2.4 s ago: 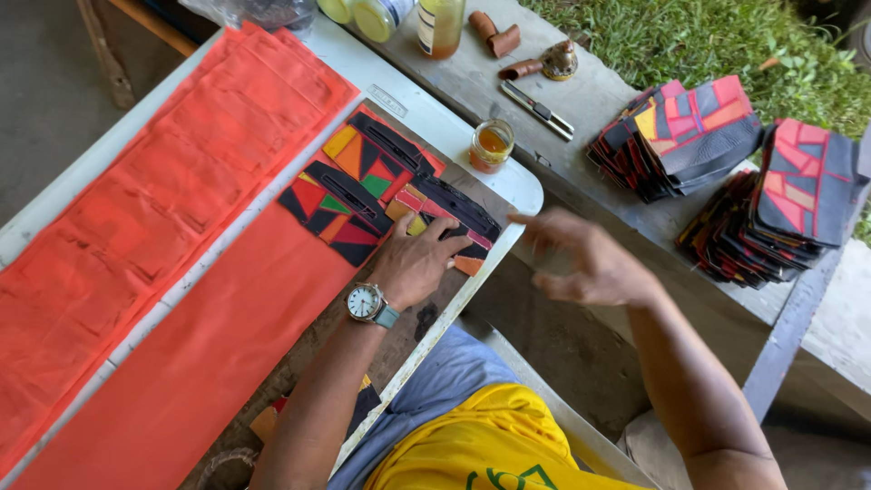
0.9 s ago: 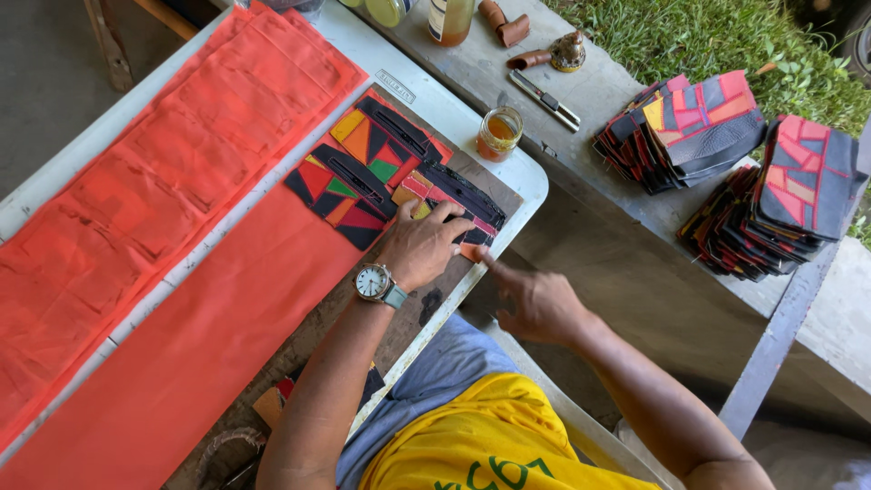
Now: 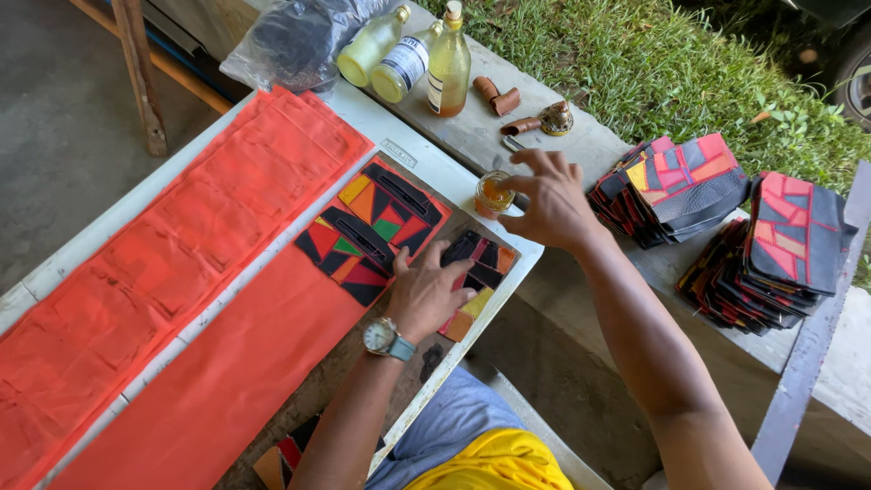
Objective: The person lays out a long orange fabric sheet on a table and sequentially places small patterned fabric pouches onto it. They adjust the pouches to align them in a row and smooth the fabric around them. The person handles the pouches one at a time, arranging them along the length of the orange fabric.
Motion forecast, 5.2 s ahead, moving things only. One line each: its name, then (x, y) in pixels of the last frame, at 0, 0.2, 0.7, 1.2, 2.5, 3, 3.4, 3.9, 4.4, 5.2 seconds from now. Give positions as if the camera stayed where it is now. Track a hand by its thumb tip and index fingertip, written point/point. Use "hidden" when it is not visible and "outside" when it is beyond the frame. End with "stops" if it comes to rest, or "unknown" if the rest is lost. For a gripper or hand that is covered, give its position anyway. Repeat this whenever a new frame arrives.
patchwork zip pouch panel with green and orange patches: (470, 279) (470, 276) (467, 280) (468, 279) (467, 278) (466, 279) (463, 285) (464, 281) (444, 267) (443, 265)
left hand: (472, 295)/(469, 264) (462, 300)/(464, 262) (460, 301)/(462, 261) (461, 301)/(463, 261) (454, 300)/(463, 245) (454, 294)/(463, 253) (454, 255)/(440, 233) (471, 267)/(464, 227) (436, 259)/(411, 245) (431, 262)/(397, 247)
right hand: (502, 223)/(495, 188) (547, 260)/(528, 224) (527, 326)/(510, 252) (504, 362)/(477, 312) (518, 348)/(494, 283) (489, 392)/(461, 323) (492, 374)/(459, 332) (502, 223)/(497, 189) (532, 260)/(517, 224) (508, 343)/(485, 293)

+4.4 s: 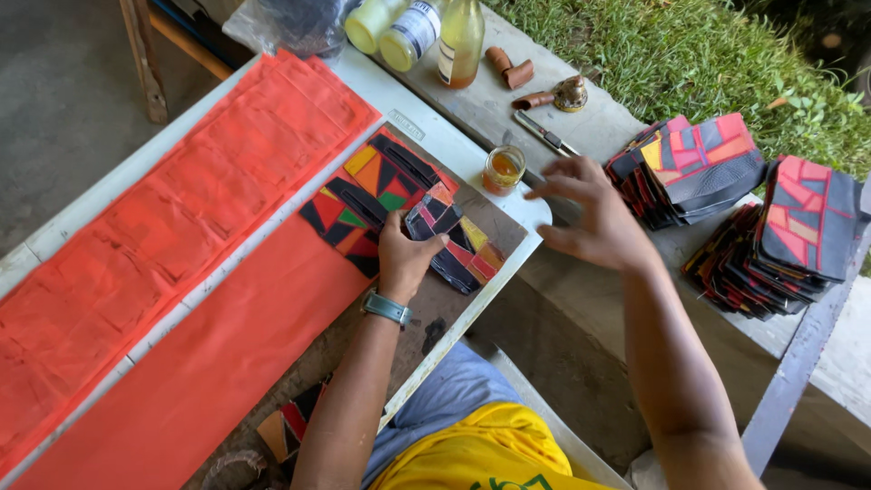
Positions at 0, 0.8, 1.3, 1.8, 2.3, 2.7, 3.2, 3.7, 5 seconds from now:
patchwork zip pouch panel with green and orange patches: (453, 242) (451, 241) (452, 242) (453, 248) (407, 248) (365, 185) (274, 235) (310, 258) (314, 259)
left hand: (445, 234)/(421, 219) (440, 236)/(407, 219) (442, 237)/(409, 220) (437, 239)/(407, 219) (386, 235)/(351, 215) (313, 261)/(236, 227) (258, 238)/(202, 214) (294, 243)/(262, 222) (315, 249)/(265, 224)
right hand: (544, 236)/(532, 199) (514, 319)/(494, 270) (502, 328)/(479, 286) (531, 286)/(508, 248) (460, 274)/(446, 239) (395, 221)/(417, 152) (390, 217)/(421, 149) (390, 210)/(420, 152) (362, 265)/(367, 170)

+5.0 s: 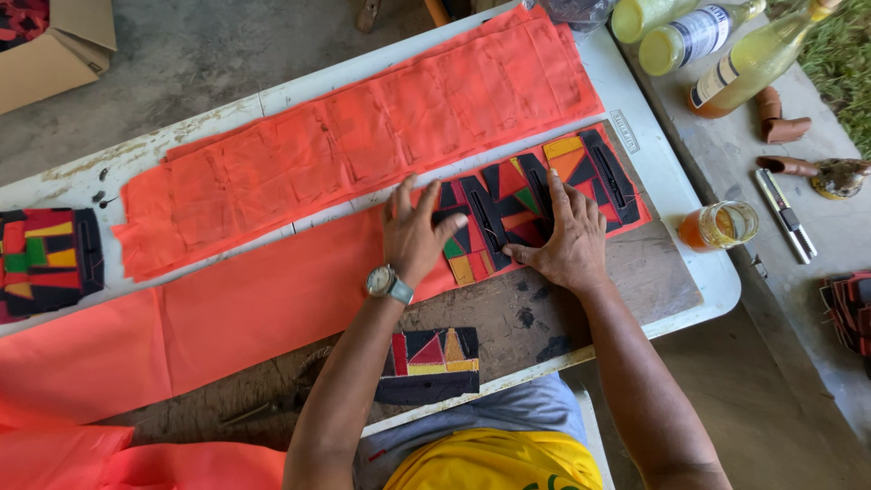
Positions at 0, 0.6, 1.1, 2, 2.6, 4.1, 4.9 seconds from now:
left hand: (467, 220)/(433, 178) (364, 207)/(372, 186) (324, 207)/(335, 200) (334, 218)/(347, 210) (551, 389)/(557, 368) (346, 230)/(367, 227) (345, 226)/(365, 226)
right hand: (505, 255)/(558, 167) (497, 204)/(477, 187) (440, 196)/(411, 195) (458, 95)/(433, 117) (497, 137)/(474, 146) (434, 186)/(413, 202) (462, 93)/(435, 131)

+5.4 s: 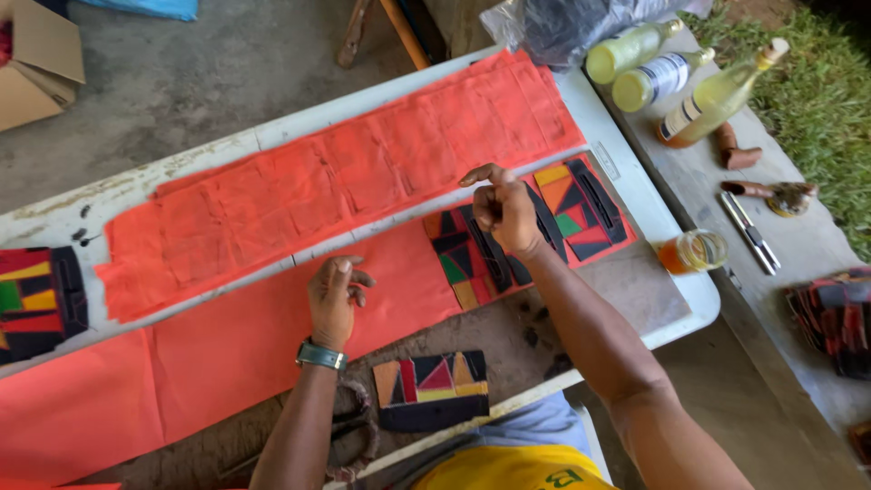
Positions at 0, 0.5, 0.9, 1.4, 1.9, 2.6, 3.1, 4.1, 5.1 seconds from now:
patchwork pouch panel with red triangle and yellow stripe: (431, 389) (431, 389) (431, 389) (431, 389) (431, 389) (431, 389) (441, 390) (611, 324) (600, 324)
left hand: (344, 262)/(358, 261) (345, 273)/(358, 271) (347, 268)/(363, 266) (344, 267)/(361, 266) (401, 301)/(390, 280) (378, 400)/(356, 365) (442, 402)/(421, 365) (617, 316)/(607, 300) (611, 332)/(615, 316)
right hand: (499, 175)/(464, 190) (511, 239)/(481, 235) (459, 269)/(434, 266) (426, 161)/(402, 182) (508, 204)/(485, 204) (548, 299)/(557, 276) (604, 339)/(620, 308) (647, 359)/(707, 323) (644, 351)/(673, 330)

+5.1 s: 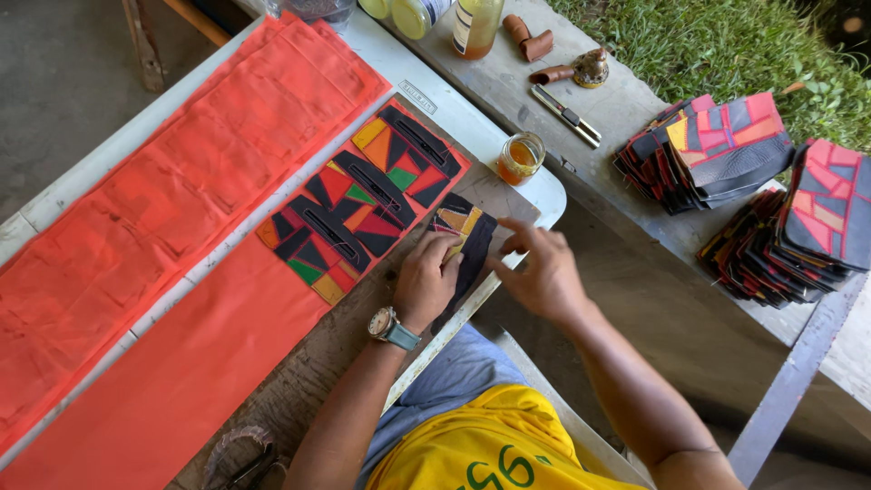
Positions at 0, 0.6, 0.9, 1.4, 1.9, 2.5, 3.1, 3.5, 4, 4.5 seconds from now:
patchwork pouch panel with red triangle and yellow stripe: (453, 250) (448, 246) (444, 245) (450, 247) (453, 246) (454, 250) (473, 242) (474, 234) stops
left hand: (462, 254)/(460, 238) (480, 279)/(478, 245) (487, 297)/(492, 254) (461, 259)/(453, 226) (460, 258)/(460, 225) (463, 262)/(438, 214) (473, 253)/(478, 212) (477, 238)/(487, 200) stops
right hand: (497, 259)/(509, 230) (558, 204)/(564, 166) (549, 162)/(516, 142) (583, 200)/(561, 179) (523, 252)/(492, 241) (558, 173)/(523, 150) (584, 200)/(555, 167) (545, 287)/(523, 213) (533, 279)/(514, 221) (525, 299)/(499, 243)

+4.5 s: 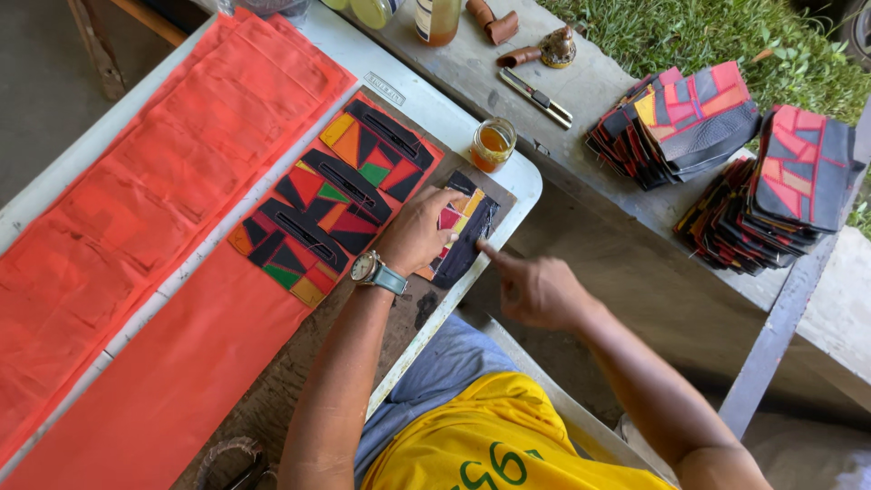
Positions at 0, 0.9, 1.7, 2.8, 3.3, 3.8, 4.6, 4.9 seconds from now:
patchwork pouch panel with red triangle and yellow stripe: (453, 229) (453, 231) (455, 228) (431, 213) (437, 210) (438, 209) (436, 231) (454, 238)
left hand: (455, 235)/(461, 194) (452, 241)/(457, 200) (451, 238)/(456, 199) (425, 251)/(426, 220) (443, 249)/(453, 224) (444, 245)/(452, 221) (475, 252)/(447, 234) (453, 256)/(452, 224)
right hand: (507, 294)/(478, 239) (555, 207)/(526, 177) (502, 325)/(475, 255) (505, 172)/(501, 147) (511, 294)/(489, 214) (494, 307)/(477, 236) (503, 196)/(496, 155) (491, 176)/(487, 138)

